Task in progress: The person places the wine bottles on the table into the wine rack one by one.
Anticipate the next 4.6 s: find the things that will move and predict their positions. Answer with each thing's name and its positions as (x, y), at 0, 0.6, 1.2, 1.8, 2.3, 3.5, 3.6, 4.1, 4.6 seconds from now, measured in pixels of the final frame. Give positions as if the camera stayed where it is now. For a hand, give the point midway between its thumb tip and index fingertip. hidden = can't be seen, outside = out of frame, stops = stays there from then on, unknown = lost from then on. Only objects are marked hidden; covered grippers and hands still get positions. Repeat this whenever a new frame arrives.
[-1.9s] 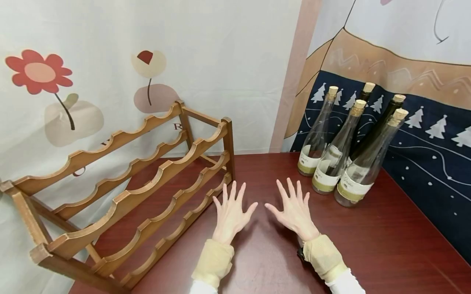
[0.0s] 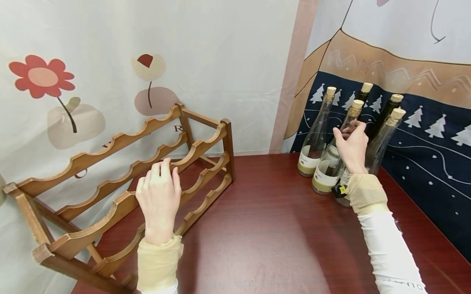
clear corked wine bottle with white and gold label: (336, 151) (336, 152) (332, 152) (326, 154) (319, 161) (297, 179) (295, 181) (291, 183) (284, 184)
left hand: (164, 164) (165, 163) (164, 163) (164, 164) (165, 163) (256, 194) (259, 197) (262, 198) (255, 198)
right hand: (338, 125) (338, 128) (334, 130) (332, 131) (326, 137) (317, 160) (314, 163) (310, 164) (303, 164)

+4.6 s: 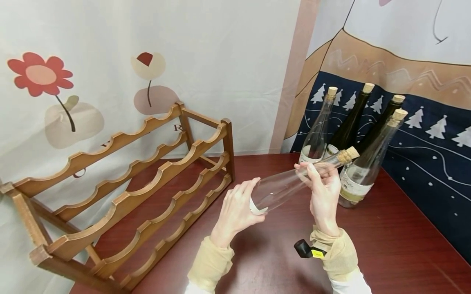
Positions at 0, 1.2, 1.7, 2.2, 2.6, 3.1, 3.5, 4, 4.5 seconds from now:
clear corked wine bottle with white and gold label: (286, 185) (269, 179) (269, 183) (269, 187) (270, 190) (272, 194) (272, 194) (274, 193) (274, 190)
left hand: (257, 198) (238, 192) (239, 192) (240, 192) (241, 190) (243, 193) (247, 196) (227, 180) (171, 171)
right hand: (305, 164) (290, 183) (287, 175) (289, 179) (290, 186) (291, 197) stops

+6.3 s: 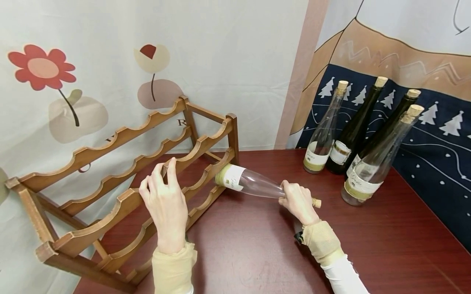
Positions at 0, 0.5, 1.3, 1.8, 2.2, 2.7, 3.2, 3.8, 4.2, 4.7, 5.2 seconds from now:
clear corked wine bottle with white and gold label: (264, 187) (255, 187) (237, 184) (231, 181) (222, 177) (217, 174) (213, 172) stops
right hand: (277, 196) (268, 198) (250, 197) (243, 195) (234, 194) (229, 191) (226, 189) (223, 187) (224, 188) (230, 189) (227, 187)

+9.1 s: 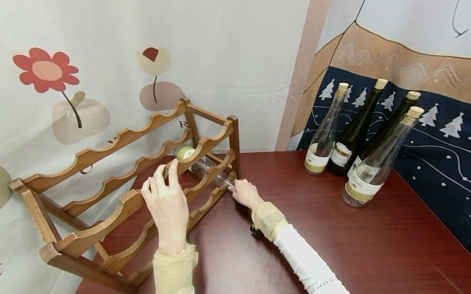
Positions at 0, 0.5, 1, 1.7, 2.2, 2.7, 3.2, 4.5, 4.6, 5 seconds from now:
clear corked wine bottle with white and gold label: (379, 159) (379, 159) (379, 159) (379, 159) (379, 159) (378, 158) (378, 158) (370, 161) (368, 165) (361, 169)
right hand: (226, 190) (227, 189) (252, 176) (360, 145) (391, 131) (382, 134) (382, 134) (379, 137) (377, 139) (370, 144)

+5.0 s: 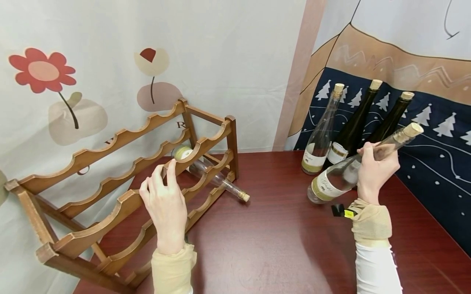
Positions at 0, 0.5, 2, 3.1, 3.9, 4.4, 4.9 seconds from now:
clear corked wine bottle with white and gold label: (356, 168) (346, 172) (318, 181) (308, 185) (310, 187) (305, 186) (295, 177)
left hand: (164, 170) (165, 168) (253, 186) (271, 201) (272, 200) (267, 199) (254, 193)
right hand: (366, 144) (359, 151) (337, 160) (328, 163) (335, 165) (330, 164) (310, 159)

